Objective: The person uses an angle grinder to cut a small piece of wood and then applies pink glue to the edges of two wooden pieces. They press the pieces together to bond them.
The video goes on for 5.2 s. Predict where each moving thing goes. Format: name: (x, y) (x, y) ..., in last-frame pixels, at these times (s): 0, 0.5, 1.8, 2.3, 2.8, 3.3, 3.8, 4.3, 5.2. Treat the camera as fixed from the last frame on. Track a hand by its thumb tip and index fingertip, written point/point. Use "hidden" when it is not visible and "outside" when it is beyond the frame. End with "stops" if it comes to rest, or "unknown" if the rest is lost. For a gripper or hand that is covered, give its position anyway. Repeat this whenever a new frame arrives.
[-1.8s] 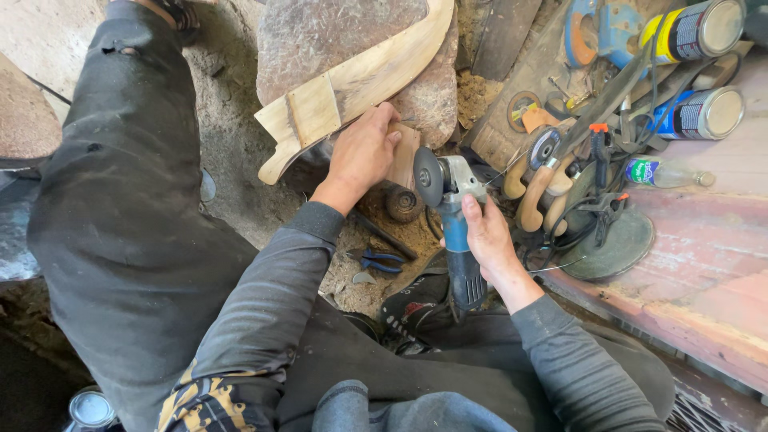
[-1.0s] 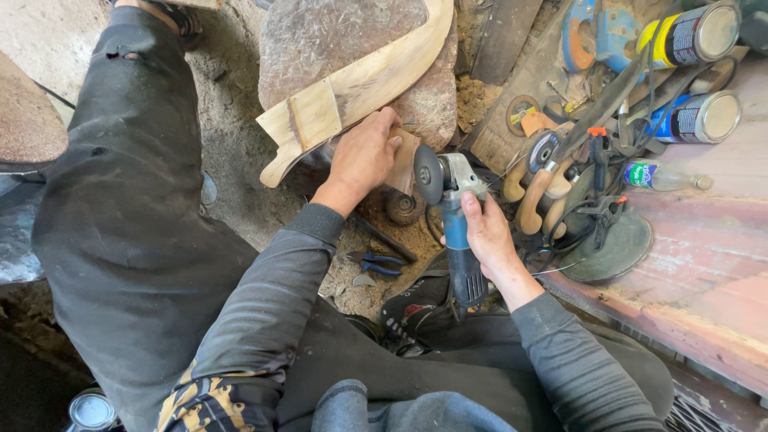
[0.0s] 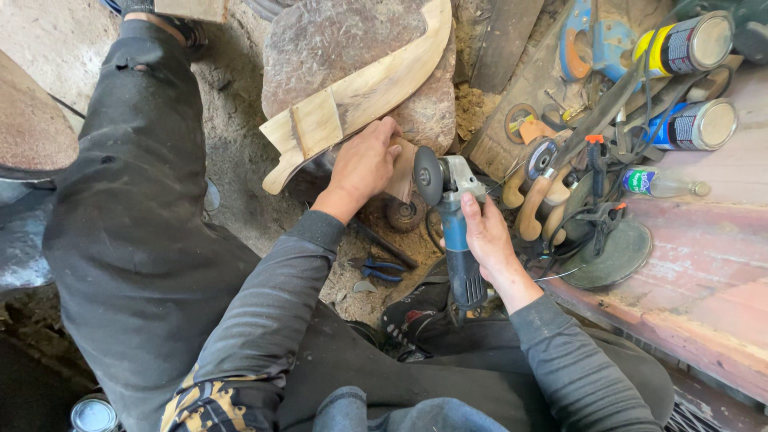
blue angle grinder: (454, 226) (454, 225) (448, 221) (445, 215) (444, 215) (502, 240) (546, 300) (521, 287) (518, 266)
small rectangular wood piece: (403, 169) (400, 175) (395, 173) (391, 170) (391, 171) (426, 153) (472, 194) (460, 180) (459, 167)
left hand: (398, 149)/(394, 133) (396, 154)/(392, 138) (390, 152)/(385, 137) (386, 149)/(382, 134) (384, 150)/(381, 132) (410, 174)/(395, 147) (464, 212)/(429, 200) (454, 194)/(426, 184) (453, 181)/(428, 173)
right hand: (468, 193)/(457, 197) (472, 193)/(457, 196) (464, 185)/(451, 192) (461, 181)/(449, 185) (460, 179)/(448, 187) (540, 208)/(498, 209) (586, 273)/(546, 266) (550, 253)/(515, 253) (548, 232)/(513, 236)

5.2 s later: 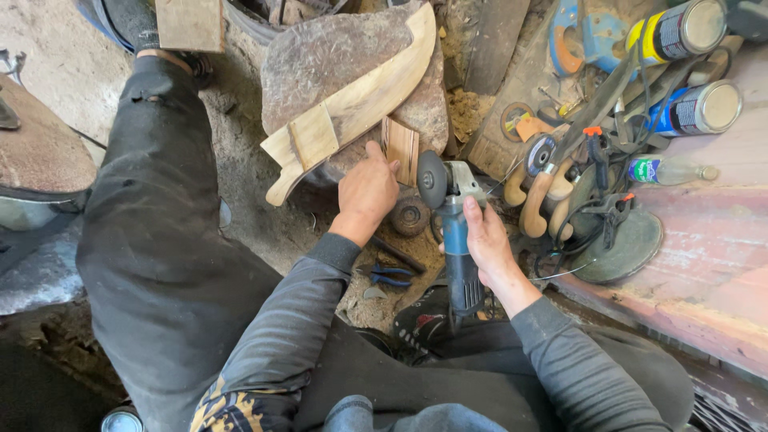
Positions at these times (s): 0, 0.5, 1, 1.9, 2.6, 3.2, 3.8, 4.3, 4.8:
blue angle grinder: (455, 230) (454, 231) (454, 231) (466, 224) (467, 217) (463, 206) stops
small rectangular wood piece: (401, 150) (401, 150) (403, 150) (416, 145) (415, 145) (413, 138) (410, 134) (410, 133) (406, 144)
left hand: (397, 162)/(375, 157) (396, 164)/(376, 159) (398, 164)/(377, 159) (407, 158)/(386, 147) (405, 159)/(384, 150) (405, 150)/(384, 142) (403, 146)/(381, 139) (402, 148)/(380, 141) (400, 159)/(378, 151)
right hand: (471, 196)/(455, 207) (468, 198)/(453, 208) (468, 199)/(454, 210) (478, 190)/(463, 201) (484, 184)/(466, 195) (477, 171)/(461, 187) (478, 162)/(461, 178) stops

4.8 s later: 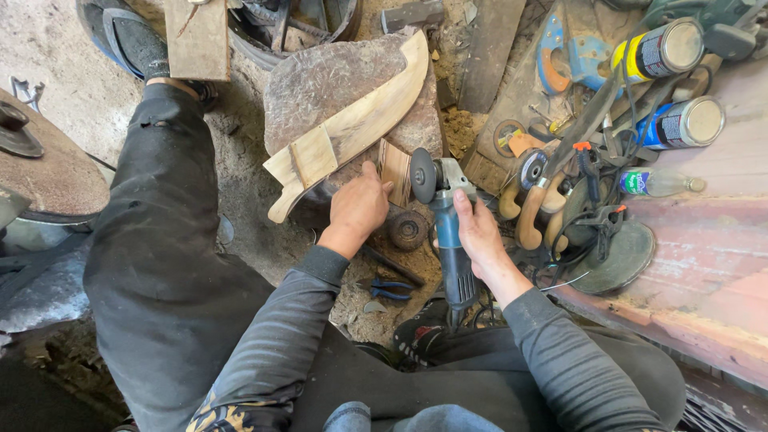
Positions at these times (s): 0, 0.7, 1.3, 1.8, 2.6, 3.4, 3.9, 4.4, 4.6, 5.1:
blue angle grinder: (448, 224) (447, 230) (449, 227) (444, 230) (447, 228) (446, 244) (449, 245) (451, 256) (448, 257) (461, 266)
left hand: (390, 185)/(370, 179) (387, 191)/(367, 185) (388, 196)/(369, 188) (386, 196)/(369, 189) (386, 196)/(370, 187) (383, 203)/(367, 193) (388, 202)/(371, 193) (390, 204)/(373, 194) (388, 203)/(372, 194) (393, 209)/(376, 198)
right hand: (461, 191)/(448, 202) (462, 195)/(448, 206) (463, 191)/(448, 205) (457, 196)/(446, 209) (461, 194)/(447, 208) (458, 209)/(446, 218) (460, 209)/(448, 219) (463, 221)/(451, 227) (460, 221)/(448, 228) (477, 230)/(463, 234)

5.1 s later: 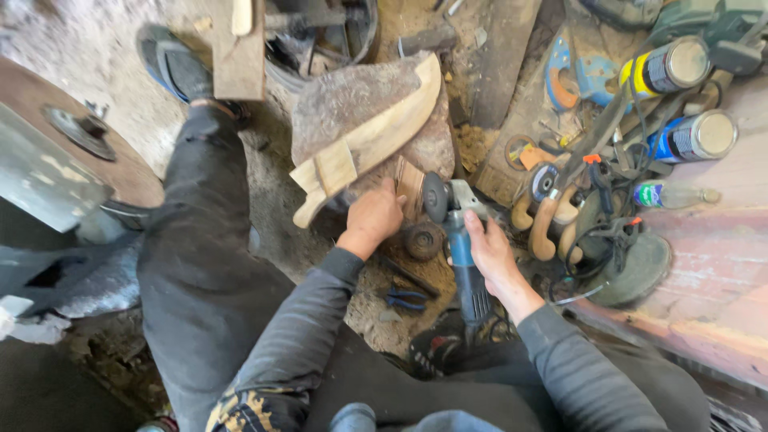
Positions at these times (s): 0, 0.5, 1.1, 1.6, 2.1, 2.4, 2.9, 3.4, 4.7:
blue angle grinder: (460, 245) (505, 266) (429, 265) (350, 243) (354, 245) (350, 244) (348, 244) (343, 236) (348, 231)
long curved wooden sheath: (374, 138) (374, 138) (396, 145) (379, 142) (381, 144) (381, 142) stops
small rectangular wood piece: (409, 188) (421, 163) stops
left hand: (402, 199)/(388, 190) (408, 202)/(392, 188) (338, 206)/(328, 201) (293, 196)/(283, 192) (297, 199)/(286, 195) (296, 198)/(285, 194) (293, 202)/(281, 196) stops
right hand: (472, 212)/(462, 219) (555, 241)/(500, 240) (433, 232)/(423, 229) (342, 210)/(347, 218) (346, 210)/(351, 221) (342, 209)/(350, 219) (340, 210)/(347, 221) (333, 201)/(343, 212) (342, 194)/(345, 208)

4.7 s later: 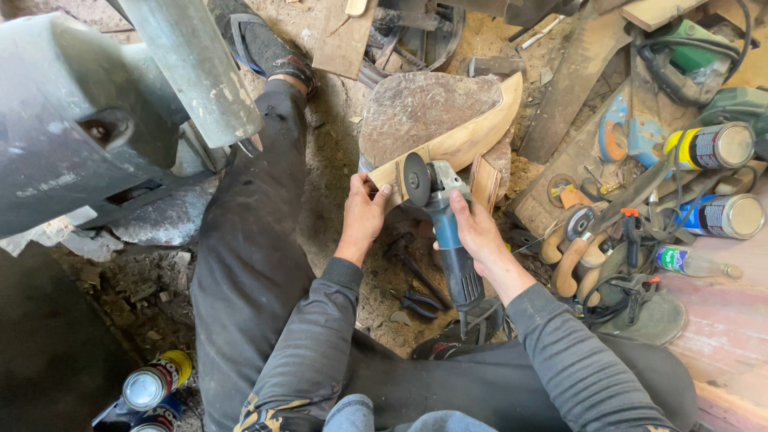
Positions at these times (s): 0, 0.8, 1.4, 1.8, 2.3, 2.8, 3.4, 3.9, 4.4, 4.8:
blue angle grinder: (445, 227) (442, 217) (454, 211) (469, 205) (471, 225) (471, 222) (465, 203) (469, 209) (469, 223) (470, 220)
right hand: (456, 191)/(442, 205) (448, 178)/(439, 196) (471, 173)/(448, 194) (485, 169)/(465, 190) (481, 190)/(469, 203) (479, 187)/(470, 199) (474, 166)/(467, 185) (481, 173)/(468, 189) (477, 186)/(469, 201) (478, 184)/(469, 199)

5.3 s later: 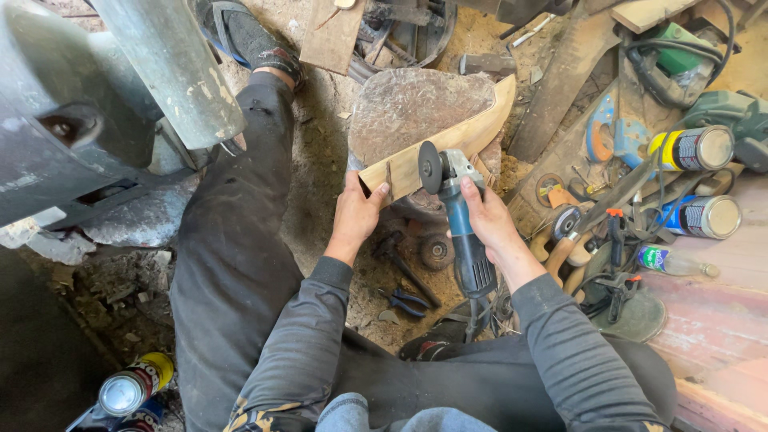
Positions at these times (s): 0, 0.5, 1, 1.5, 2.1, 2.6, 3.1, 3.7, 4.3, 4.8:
blue angle grinder: (458, 216) (456, 209) (454, 210) (460, 215) (454, 224) (549, 209) (574, 192) (592, 179) (596, 189) (589, 181)
long curved wooden sheath: (448, 142) (449, 137) (446, 137) (453, 140) (452, 145) (465, 156) (528, 152) (545, 143) outside (611, 246)
left hand: (385, 185)/(364, 175) (384, 183)/(363, 173) (383, 182)/(362, 172) (387, 184)/(369, 180) (392, 181)/(380, 178) (430, 210)/(421, 209) (502, 214)/(477, 206) (532, 160)/(564, 151) outside (682, 228)/(625, 185)
right hand: (467, 178)/(456, 195) (469, 171)/(456, 189) (464, 173)/(453, 190) (481, 180)/(464, 196) (481, 190)/(464, 204) (651, 215)/(588, 212) (714, 196)/(652, 190) (675, 176)/(652, 185) (649, 237)/(678, 244) (632, 243)/(665, 246)

